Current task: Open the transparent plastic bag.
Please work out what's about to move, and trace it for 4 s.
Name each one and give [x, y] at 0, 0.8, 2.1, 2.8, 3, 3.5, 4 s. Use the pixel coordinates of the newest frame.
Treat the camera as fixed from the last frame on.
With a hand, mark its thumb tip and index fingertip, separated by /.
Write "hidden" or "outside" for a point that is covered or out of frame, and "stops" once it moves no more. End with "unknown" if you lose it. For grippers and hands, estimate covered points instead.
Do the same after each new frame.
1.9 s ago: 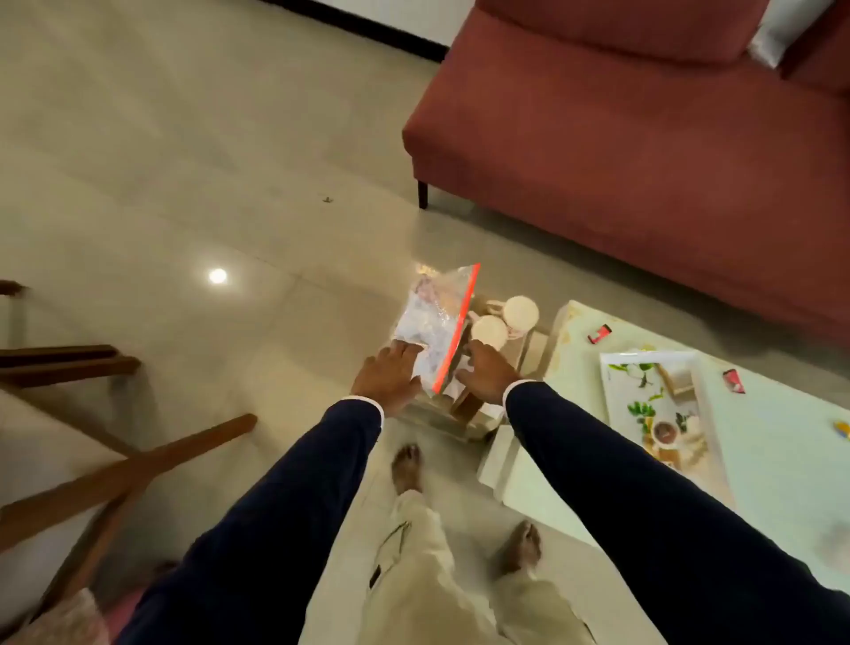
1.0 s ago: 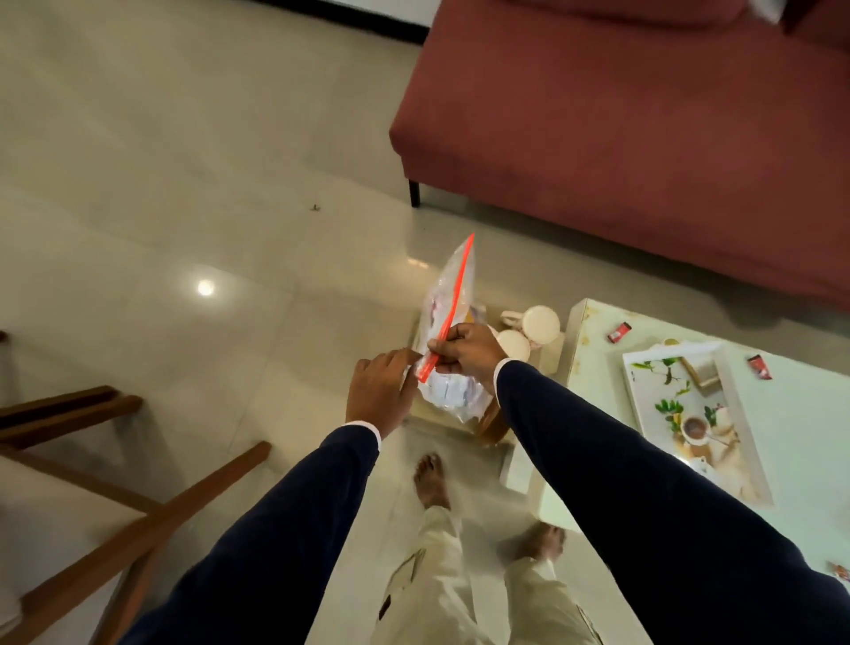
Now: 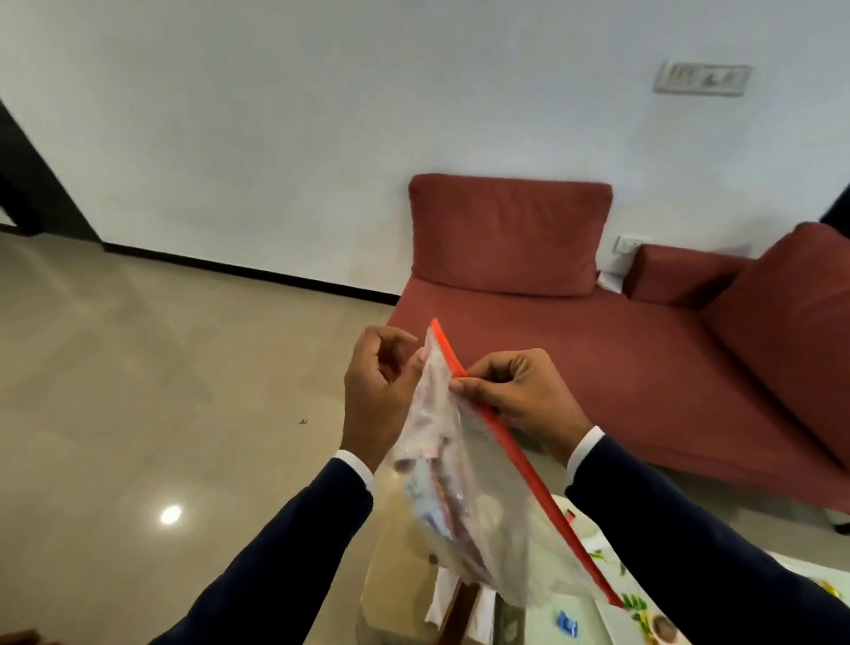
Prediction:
clear zip bag with red seal: [485, 485] [622, 562] [644, 577] [625, 525] [620, 524] [652, 490] [621, 488]
maroon and yellow aloo bhujia packet: hidden hidden hidden hidden [596, 597] [614, 582] [633, 566]
left hand: [423, 352]/[414, 347] [624, 433]/[630, 440] [630, 451]/[635, 457] [604, 417]/[604, 415] [595, 406]/[609, 427] [611, 411]/[633, 383] [546, 461]/[520, 424]
right hand: [450, 384]/[456, 388] [627, 453]/[640, 441] [644, 456]/[643, 466] [689, 472]/[679, 451] [708, 478]/[695, 454] [624, 533]/[611, 486] [667, 432]/[624, 416]

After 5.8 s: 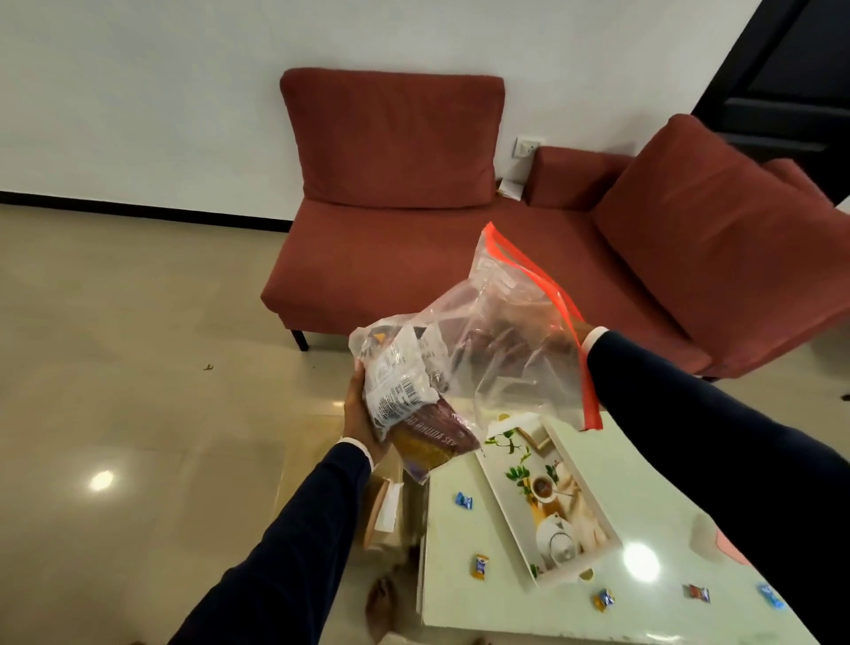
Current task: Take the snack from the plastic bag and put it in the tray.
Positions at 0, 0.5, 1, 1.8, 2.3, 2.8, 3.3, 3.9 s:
clear zip bag with red seal: hidden hidden [462, 361] [402, 348] [421, 368] [436, 386] [426, 386] [470, 414]
pink snack packet: hidden hidden [426, 324] [583, 321] [507, 431] [499, 442] [495, 428] [498, 408]
pink snack packet: hidden hidden [381, 362] [364, 396] [386, 413] [405, 427] [388, 434] [432, 425]
maroon and yellow aloo bhujia packet: hidden hidden [407, 429] [405, 417] [420, 434] [433, 449] [419, 456] [450, 463]
dark salted peanuts packet: hidden hidden hidden [367, 355] [392, 377] [414, 396] [397, 397] [423, 396]

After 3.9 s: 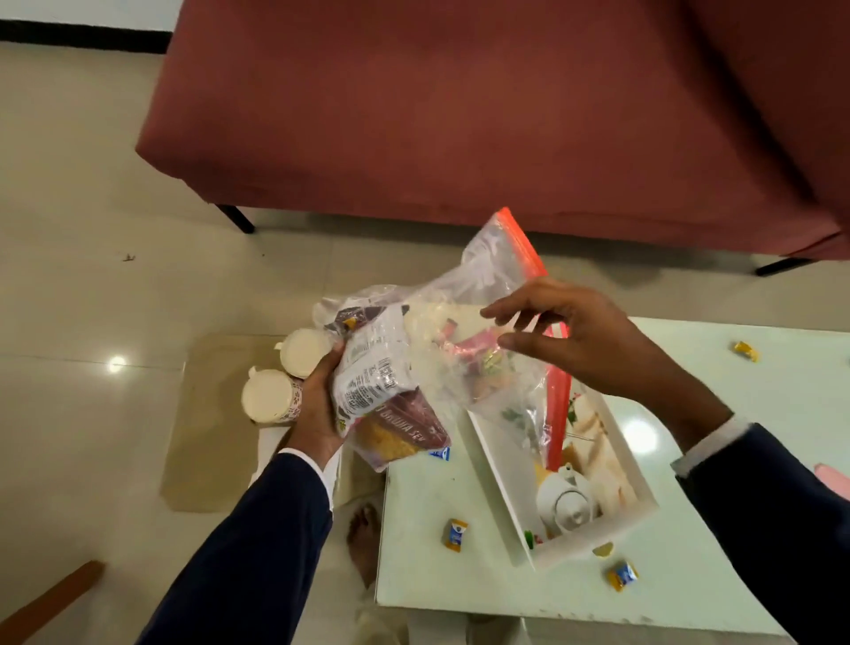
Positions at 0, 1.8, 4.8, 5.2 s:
clear zip bag with red seal: [438, 346] [445, 361] [418, 369] [432, 367]
pink snack packet: [372, 366] [409, 360] [550, 351] [550, 351]
maroon and yellow aloo bhujia packet: [401, 428] [405, 420] [388, 420] [386, 409]
left hand: [341, 346]/[370, 344] [353, 343]/[358, 336] [337, 340]/[342, 341] [340, 345]/[344, 339]
right hand: [501, 341]/[487, 316] [420, 335]/[437, 347] [520, 311]/[500, 309] [442, 374]/[423, 384]

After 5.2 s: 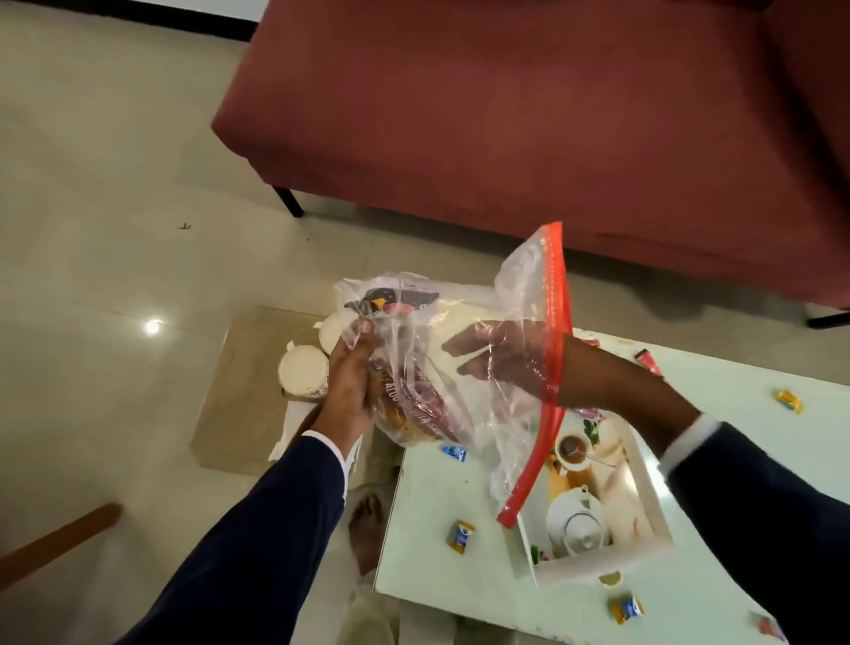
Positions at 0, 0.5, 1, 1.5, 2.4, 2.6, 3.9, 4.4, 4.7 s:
clear zip bag with red seal: [465, 366] [462, 382] [493, 348] [455, 328] [398, 365] [408, 369] [442, 371] [470, 394] [490, 403]
maroon and yellow aloo bhujia packet: [414, 399] [431, 369] [452, 329] [640, 266] [514, 408] [520, 410] hidden hidden hidden
dark salted peanuts packet: [392, 301] [392, 308] [386, 281] [372, 298] [332, 329] [345, 331] [370, 316] [394, 323] [464, 343]
left hand: [380, 330]/[383, 326] [369, 323]/[378, 325] [389, 277]/[379, 286] [364, 327]/[379, 321] [327, 348]/[335, 341] [336, 350]/[345, 344] [351, 324]/[333, 316] [369, 330]/[364, 327] [383, 328]/[389, 329]

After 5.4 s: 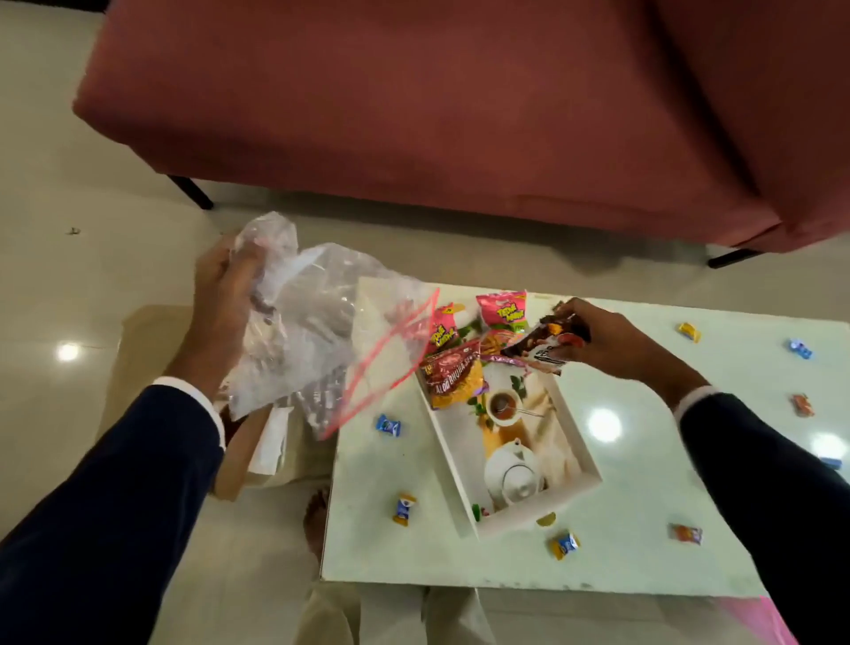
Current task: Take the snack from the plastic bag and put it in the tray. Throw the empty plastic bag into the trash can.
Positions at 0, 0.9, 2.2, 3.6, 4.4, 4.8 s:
clear zip bag with red seal: [319, 332] [353, 345] [679, 589] outside [782, 592] [773, 605]
dark salted peanuts packet: [545, 340] [509, 354] hidden [510, 362] stops
left hand: [263, 235]/[276, 247] [311, 239]/[328, 247] outside outside [843, 634]/[831, 604] outside
right hand: [552, 356]/[556, 325] [519, 363]/[517, 319] outside outside [835, 622]/[835, 611] outside

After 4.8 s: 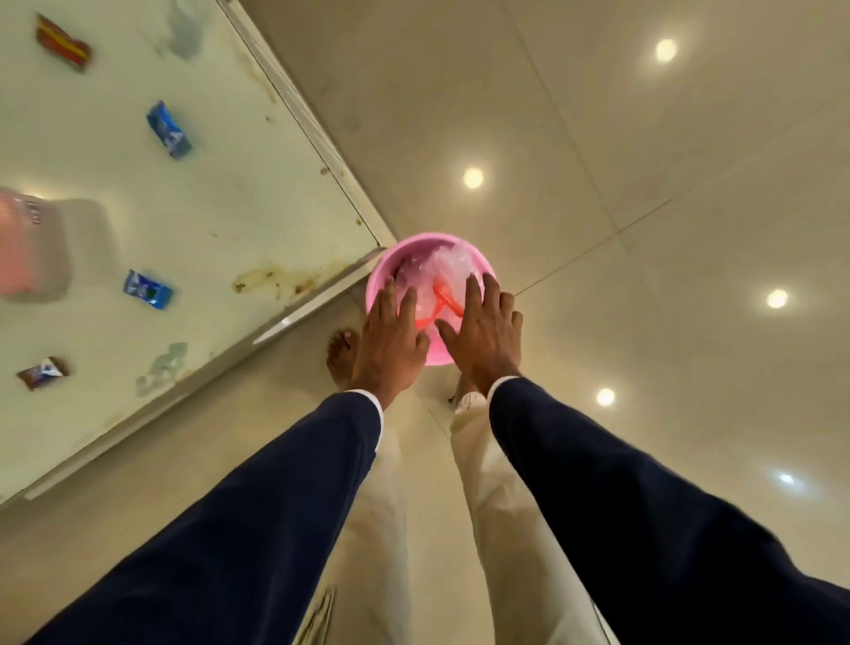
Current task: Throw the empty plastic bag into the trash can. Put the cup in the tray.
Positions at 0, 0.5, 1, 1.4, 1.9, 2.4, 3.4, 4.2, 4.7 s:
left hand: [423, 331]/[412, 289] [397, 346]/[382, 272] outside outside outside outside outside outside outside
right hand: [439, 321]/[476, 279] [428, 340]/[444, 260] outside unknown

